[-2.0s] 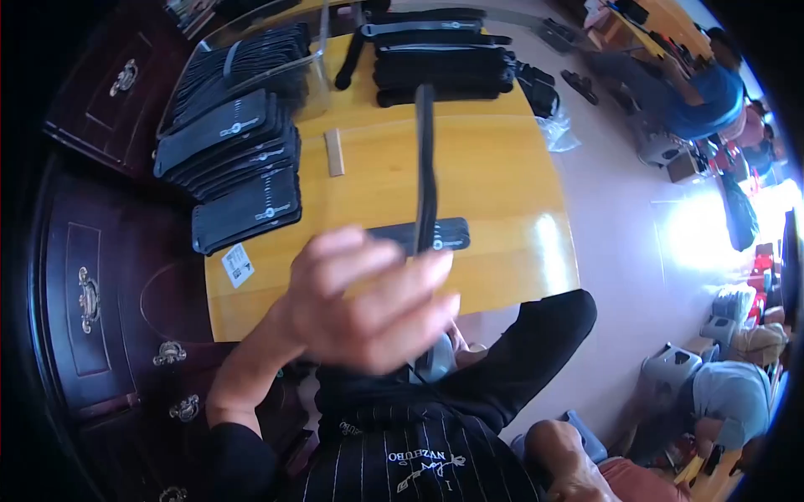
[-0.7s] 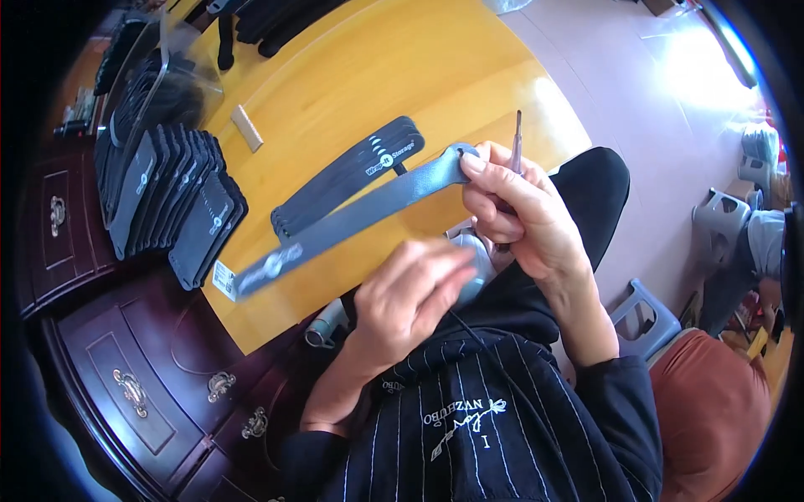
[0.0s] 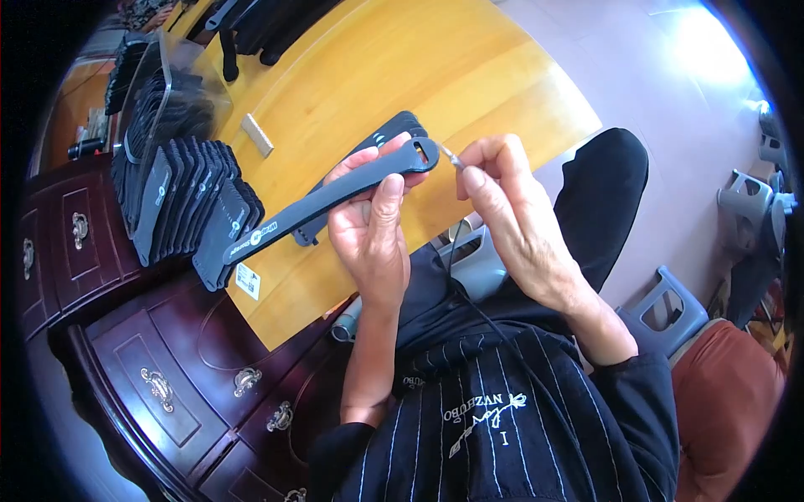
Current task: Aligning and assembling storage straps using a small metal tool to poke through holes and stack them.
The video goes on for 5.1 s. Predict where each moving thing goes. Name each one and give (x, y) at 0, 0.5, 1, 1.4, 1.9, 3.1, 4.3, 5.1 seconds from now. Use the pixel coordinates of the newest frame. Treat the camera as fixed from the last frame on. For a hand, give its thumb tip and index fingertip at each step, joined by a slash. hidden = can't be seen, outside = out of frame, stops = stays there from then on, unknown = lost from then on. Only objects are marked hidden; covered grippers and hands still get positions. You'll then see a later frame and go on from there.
bunch of gray storage straps: (329, 197) (323, 204) (321, 201) (323, 207) (323, 200) (374, 286) (412, 284) (379, 301)
small metal poking tool: (457, 163) (432, 184) (433, 183) (438, 180) (431, 184) (416, 195) (422, 183) (454, 190)
left hand: (394, 176)/(371, 150) (389, 174)/(364, 153) (383, 171)/(360, 149) (391, 173)/(364, 151) (382, 173)/(359, 157) (393, 202)/(361, 203) (416, 220)/(414, 211) (425, 237)/(413, 231)
right hand: (466, 175)/(466, 176) (446, 195)/(437, 178) (439, 190)/(425, 169) (441, 186)/(429, 165) (444, 192)/(429, 177) (430, 215)/(421, 182) (447, 196)/(427, 172) (467, 199)/(454, 170)

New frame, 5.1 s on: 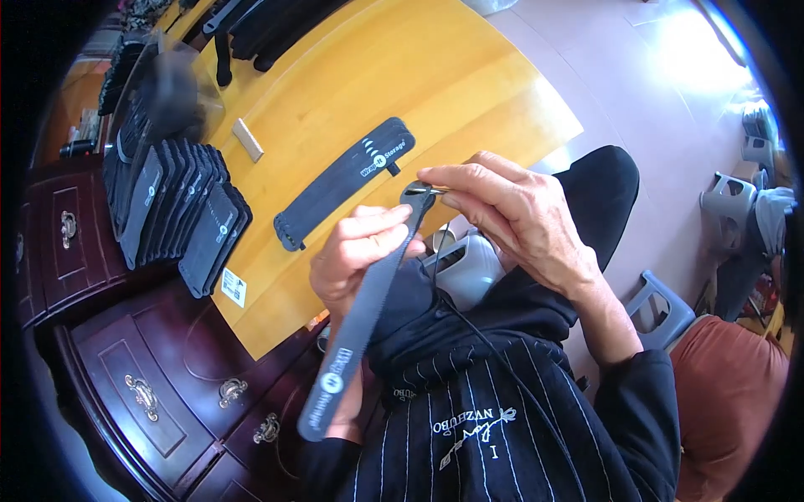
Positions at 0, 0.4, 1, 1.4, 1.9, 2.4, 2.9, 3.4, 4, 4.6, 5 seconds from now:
bunch of gray storage straps: (368, 301) (310, 217) (298, 203) (273, 174) (291, 159) (424, 235) (275, 221) (291, 227) (275, 248) (269, 222) (300, 230)
gray storage strap: hidden hidden hidden (339, 196) (349, 206) outside outside outside (367, 11) (346, 26) (346, 26)
small metal poking tool: (441, 191) (440, 197) (449, 201) (375, 178) (411, 189) outside (371, 12) outside (329, 50) (414, 196) (403, 202)
left hand: (413, 238)/(401, 230) (417, 205)/(379, 187) (440, 212)/(446, 218) (339, 212)/(365, 220) (371, 237)/(398, 196) (411, 351)/(417, 356) (368, 316)/(333, 302) (385, 318)/(349, 301) (338, 296)/(330, 258) (331, 210)/(307, 181) (367, 202)/(343, 172)
right hand: (454, 199)/(441, 172) (461, 224)/(460, 200) (466, 210)/(460, 181) (395, 182)/(375, 160) (367, 229)/(364, 215) outside (382, 8)/outside outside (317, 57)/(339, 40) (417, 209)/(421, 196) (413, 214)/(412, 197)

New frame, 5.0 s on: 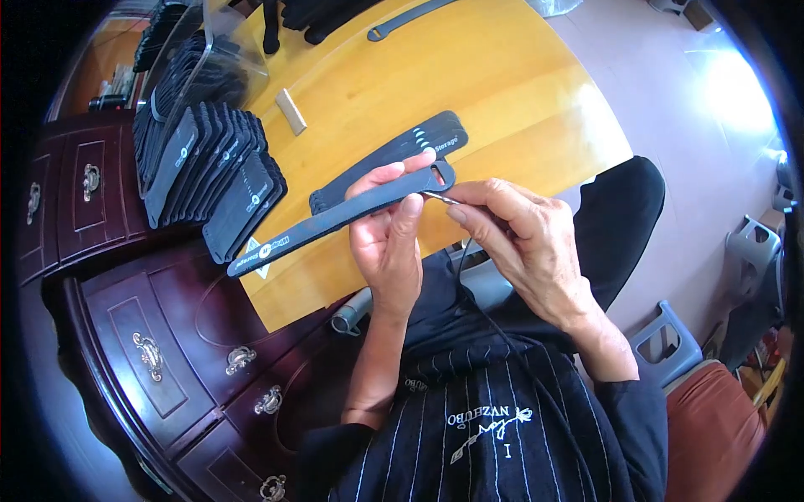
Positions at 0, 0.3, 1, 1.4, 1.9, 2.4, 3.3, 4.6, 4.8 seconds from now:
bunch of gray storage straps: (342, 215) (339, 233) (374, 290) (326, 241) (345, 254) (372, 275) (342, 239) (348, 244) (365, 272)
small metal poking tool: (452, 202) (445, 207) (441, 213) (482, 183) (456, 208) (463, 207) (497, 211) (478, 219) (480, 218)
left hand: (415, 196)/(394, 162) (415, 207)/(391, 188) (414, 232)/(410, 219) (398, 211)/(384, 194) (421, 213)/(405, 197) (427, 212)/(427, 195) (412, 219)/(402, 203) (434, 216)/(424, 198) (440, 221)/(435, 206)
right hand: (462, 216)/(462, 199) (461, 220)/(457, 206) (455, 221)/(462, 213) (496, 202)/(499, 192) (469, 220)/(467, 208) (478, 220)/(469, 203) (501, 227)/(499, 191) (485, 232)/(475, 209) (489, 230)/(483, 212)

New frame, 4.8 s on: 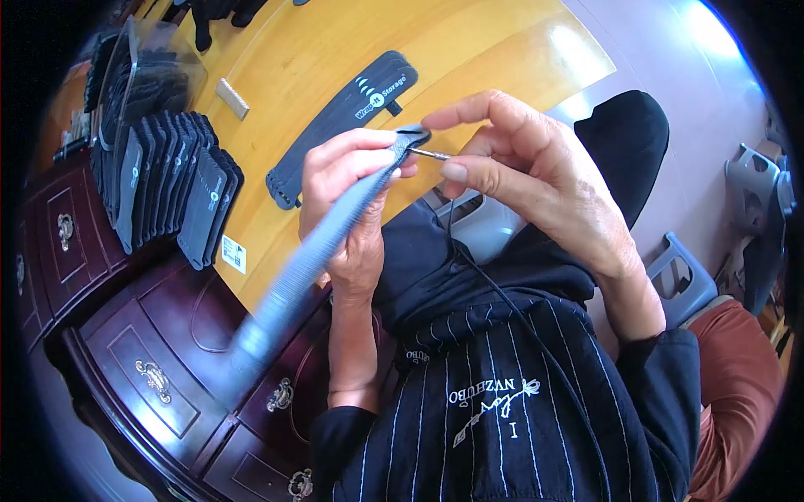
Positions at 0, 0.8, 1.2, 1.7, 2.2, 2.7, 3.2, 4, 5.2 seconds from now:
bunch of gray storage straps: (320, 245) (303, 232) (343, 266) (374, 269) (302, 238) (288, 229) (303, 244) (387, 267) (348, 274)
small metal poking tool: (443, 157) (420, 163) (426, 163) (417, 149) (417, 159) (418, 159) (420, 154) (417, 159) (396, 141)
left hand: (397, 169)/(387, 153) (366, 185)/(350, 162) (387, 188)/(372, 172) (400, 196)/(392, 180) (362, 181)/(348, 158) (357, 179)/(354, 158) (365, 180)/(355, 158) (393, 202)/(393, 179) (364, 177)/(367, 163)
right hand: (455, 168)/(446, 150) (437, 178)/(427, 155) (446, 174)/(433, 153) (446, 159)/(432, 142) (431, 176)/(421, 151) (436, 163)/(419, 155) (435, 167)/(425, 149) (432, 177)/(416, 165) (405, 152)/(394, 128)

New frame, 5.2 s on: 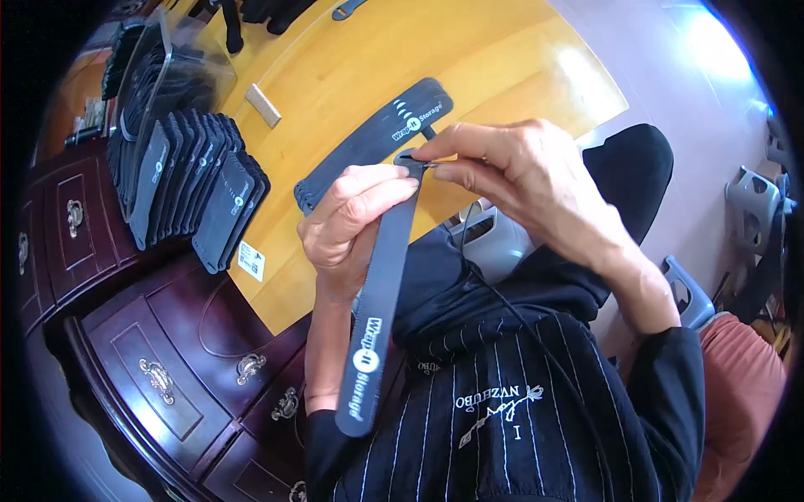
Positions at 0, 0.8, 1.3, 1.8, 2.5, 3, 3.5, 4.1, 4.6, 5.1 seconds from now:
bunch of gray storage straps: (382, 286) (459, 281) (434, 309) (313, 176) (397, 124) (371, 84) (406, 200) (302, 165) (266, 190) (302, 195)
gray storage strap: hidden hidden hidden hidden (427, 116) (357, 67) hidden outside (401, 15) (401, 15)
small metal poking tool: (435, 164) (474, 171) (477, 175) (472, 181) (507, 75) (499, 113) (450, 31) outside outside (441, 215)
left hand: (400, 195)/(407, 183) (444, 210)/(451, 193) (450, 233)/(453, 218) (470, 185)/(450, 160) (428, 194)/(457, 203) (410, 156)/(442, 184) (425, 349)/(411, 351) (354, 268)/(365, 268) (306, 267)/(323, 235) (352, 191)/(328, 154)
right hand: (443, 175)/(433, 152) (484, 181)/(457, 159) (483, 170)/(468, 163) (501, 206)/(499, 176) (525, 91)/(512, 74) (456, 189)/(428, 70) unknown

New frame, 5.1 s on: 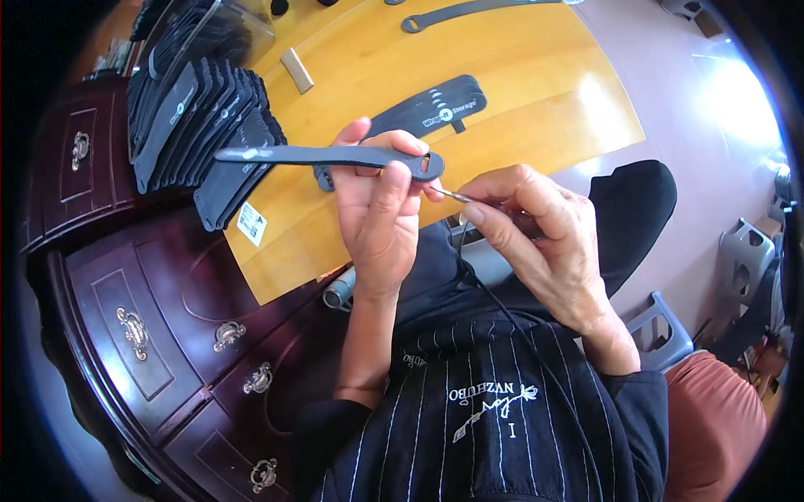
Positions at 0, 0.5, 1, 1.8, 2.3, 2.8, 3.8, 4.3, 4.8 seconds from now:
bunch of gray storage straps: (333, 156) (341, 160) (343, 172) (343, 172) (335, 189) (336, 178) (342, 205) (360, 249) (341, 215)
small metal poking tool: (467, 200) (494, 181) (489, 179) (476, 176) (473, 172) (468, 173) (463, 178) (471, 180) (479, 181)
left hand: (384, 161)/(366, 123) (412, 156)/(419, 132) (412, 158)/(414, 134) (411, 162)/(411, 142) (413, 166)/(409, 144) (410, 161)/(407, 139) (409, 177)/(400, 153) (430, 182)/(423, 175) (420, 182)/(420, 163)
right hand: (476, 210)/(483, 196) (496, 190)/(499, 177) (495, 186)/(494, 176) (487, 184)/(477, 179) (487, 180)/(474, 176) (479, 181)/(472, 173) (477, 188)/(461, 175) (486, 182)/(466, 173) (492, 186)/(468, 174)

